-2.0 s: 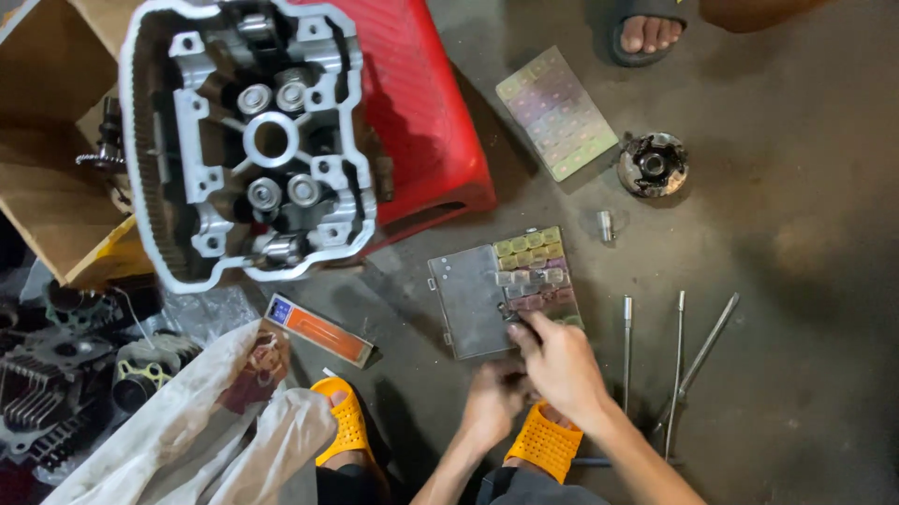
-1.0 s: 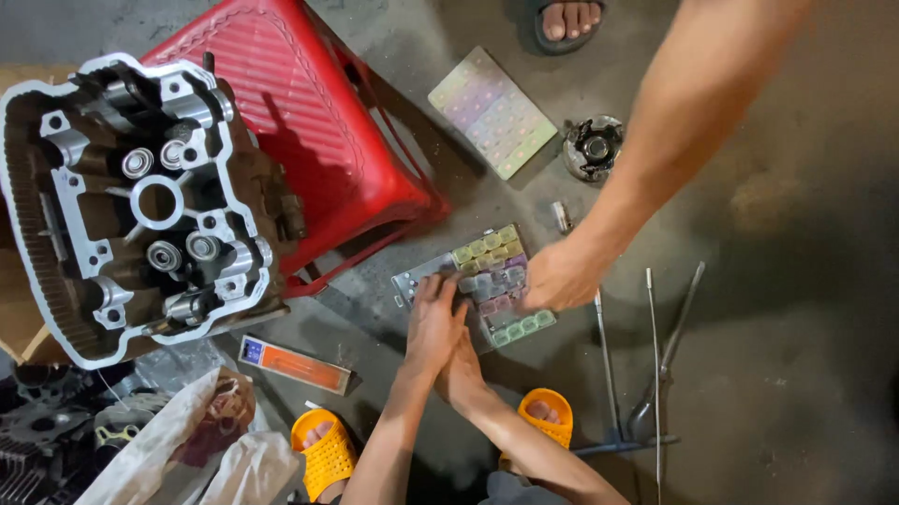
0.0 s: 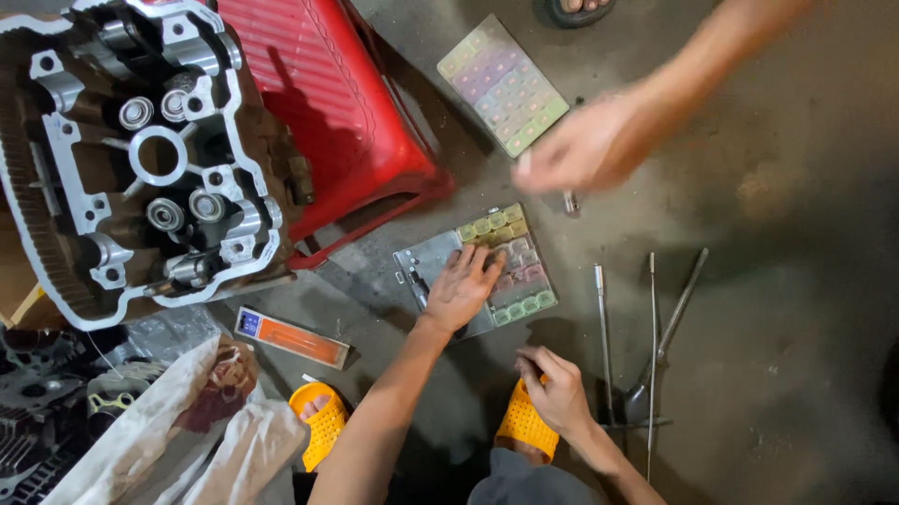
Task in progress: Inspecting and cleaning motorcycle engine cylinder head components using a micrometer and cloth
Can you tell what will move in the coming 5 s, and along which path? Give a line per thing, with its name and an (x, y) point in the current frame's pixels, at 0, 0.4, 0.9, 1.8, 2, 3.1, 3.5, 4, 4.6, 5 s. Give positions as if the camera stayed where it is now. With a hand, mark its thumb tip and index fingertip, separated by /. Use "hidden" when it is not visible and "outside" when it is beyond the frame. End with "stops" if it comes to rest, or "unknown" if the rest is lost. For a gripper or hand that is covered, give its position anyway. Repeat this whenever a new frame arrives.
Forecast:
clear plastic compartment strip: (511, 252) (505, 253) (536, 307) (529, 284) (520, 289) (522, 281) stops
left hand: (489, 279)/(500, 251) (480, 276)/(482, 238) (514, 313)/(498, 286) (499, 325)/(501, 308) (499, 317)/(501, 316) (497, 297)/(494, 298) stops
right hand: (522, 368)/(519, 354) (544, 296)/(541, 280) (570, 303)/(575, 289) (557, 279)/(566, 264) (541, 284)/(548, 269) (497, 325)/(508, 314) (498, 342)/(516, 311) (499, 311)/(499, 309) (503, 311)/(500, 305) (505, 308)/(507, 302)

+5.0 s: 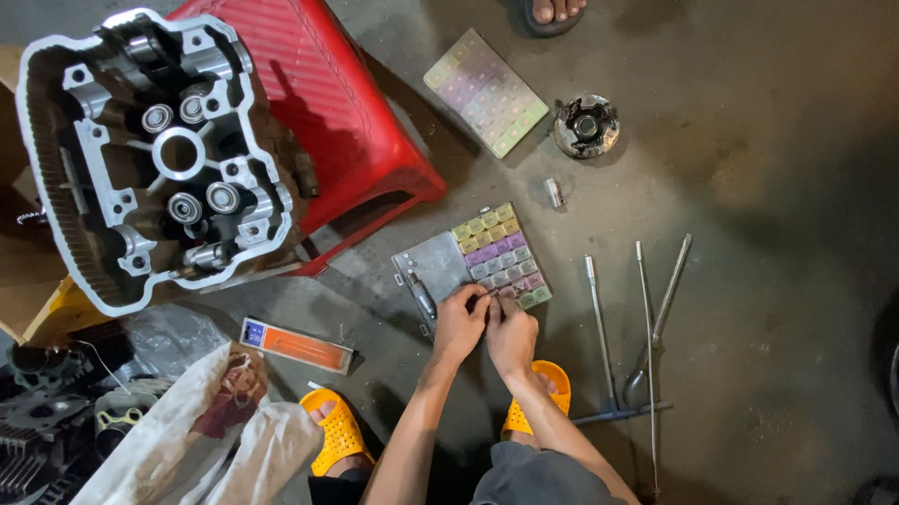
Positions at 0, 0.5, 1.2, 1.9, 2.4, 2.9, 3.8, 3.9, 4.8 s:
micrometer: (423, 299) (423, 299) (430, 321) (607, 304) (489, 414) (402, 397) (464, 345) (465, 339) (443, 297)
small metal valve shim: hidden hidden hidden (461, 397) (486, 396) (485, 399) (492, 377) (492, 380) hidden
left hand: (488, 298)/(488, 294) (485, 299)/(490, 293) (420, 322)/(424, 312) (455, 402)/(452, 396) (482, 414)/(478, 384) (475, 412)/(473, 387) (487, 389)/(477, 363) (488, 391)/(480, 358) (501, 365)/(508, 362)
right hand: (494, 303)/(496, 298) (493, 304)/(493, 300) (474, 332)/(460, 316) (606, 323)/(602, 261) (551, 390)/(483, 309) (448, 365)/(401, 322) (450, 308)/(437, 297) (458, 290)/(429, 265) (450, 320)/(448, 309)

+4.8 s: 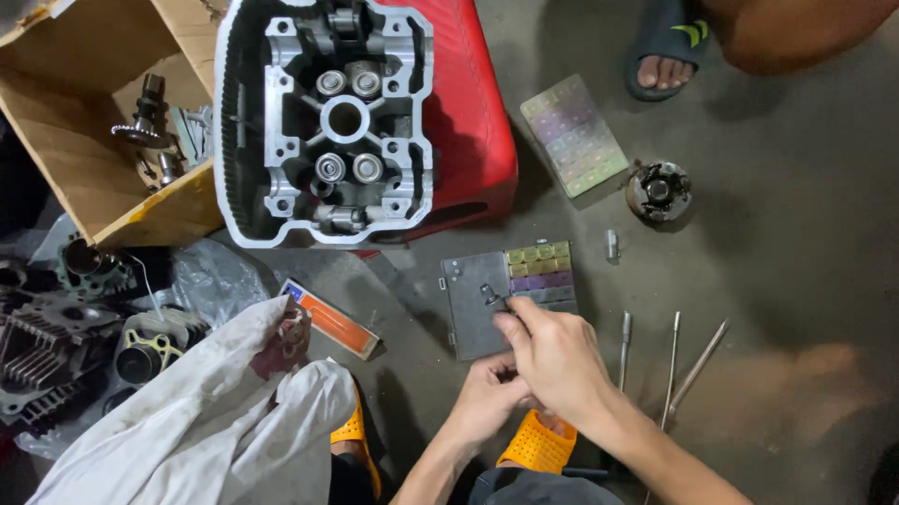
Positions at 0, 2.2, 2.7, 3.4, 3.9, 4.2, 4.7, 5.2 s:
micrometer: (500, 303) (459, 352) stops
stained white cloth: (225, 418) outside (228, 479) outside (121, 496) outside (158, 466) (183, 419)
left hand: (534, 382)/(541, 381) outside outside outside/(50, 503) outside/(136, 481) outside/(168, 488) (203, 475)/(227, 429) (232, 467)/(232, 475)

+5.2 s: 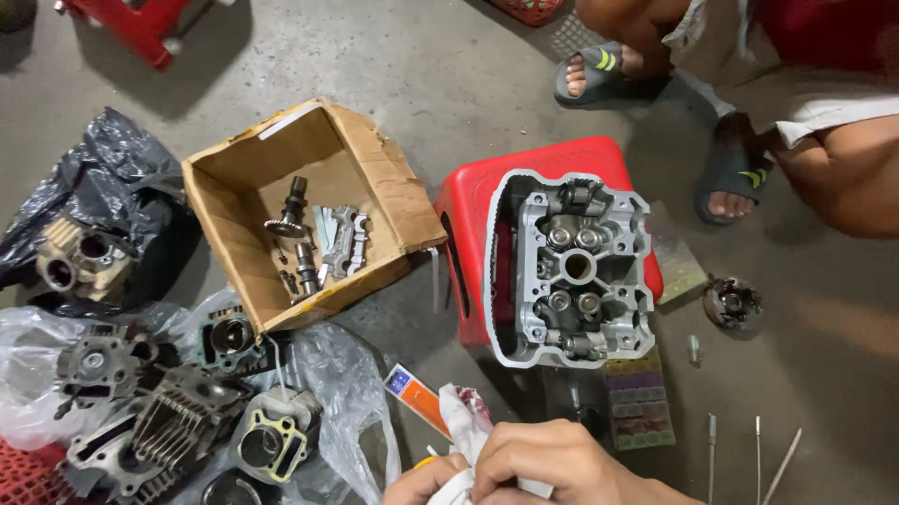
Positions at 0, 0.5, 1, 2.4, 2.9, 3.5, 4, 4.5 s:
stained white cloth: (466, 442) (506, 454) (506, 465) (626, 491) (630, 430) (643, 426) (622, 420) (632, 386)
left hand: (470, 492)/(469, 501) (479, 499)/outside (481, 490)/outside outside unknown
right hand: (485, 497)/(490, 496) (581, 307)/(568, 297) (568, 301)/(565, 287) outside/(788, 488) (678, 352)/(636, 321) (688, 330)/(670, 318) (648, 328)/(632, 326) (645, 277)/(610, 254)

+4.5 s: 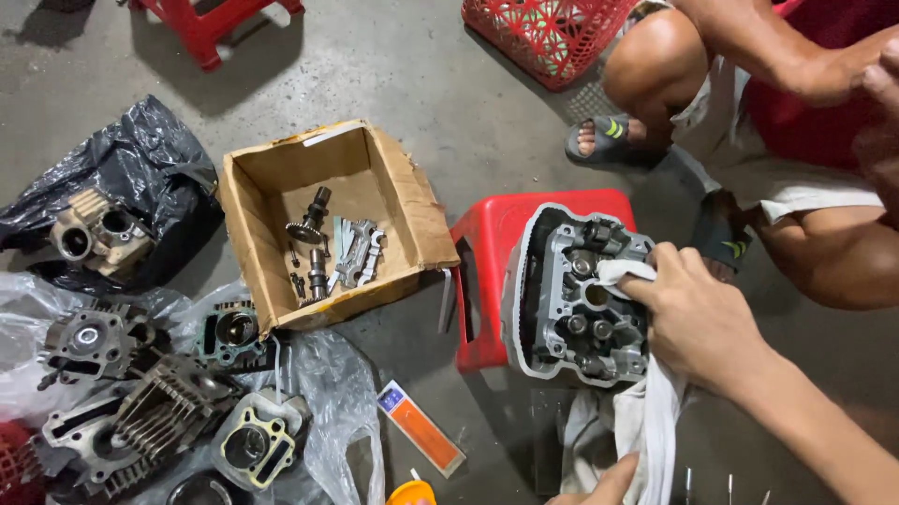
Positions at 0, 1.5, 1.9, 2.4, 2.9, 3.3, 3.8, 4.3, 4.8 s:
stained white cloth: (632, 414) (603, 472) (610, 473) (601, 473) (583, 472) (715, 483) (624, 383) (599, 383) (592, 405)
metal rocker arm: (596, 365) (596, 365) (594, 360) (592, 355) (591, 349) (619, 339) hidden hidden hidden
left hand: (617, 498)/(629, 463) (455, 497)/(461, 470) (582, 377)/(593, 338) (575, 368)/(583, 347) (586, 369)/(580, 341) (619, 265)/(603, 219) (597, 222)/(607, 221) (587, 222)/(592, 225) (587, 227)/(591, 230)
right hand: (659, 310)/(628, 286) (614, 389)/(636, 382) (617, 384)/(620, 368) (605, 360)/(615, 361) (600, 376)/(613, 358) (797, 503)/(797, 401) (635, 266)/(646, 240) (612, 234)/(625, 241) (606, 252)/(615, 245)

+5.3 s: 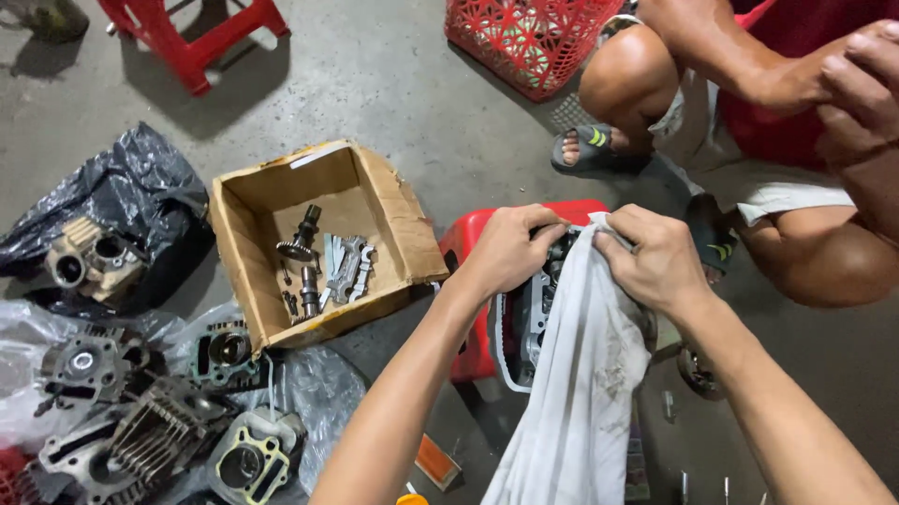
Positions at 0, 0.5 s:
right hand: (596, 237)/(607, 238) (624, 244)/(611, 233)

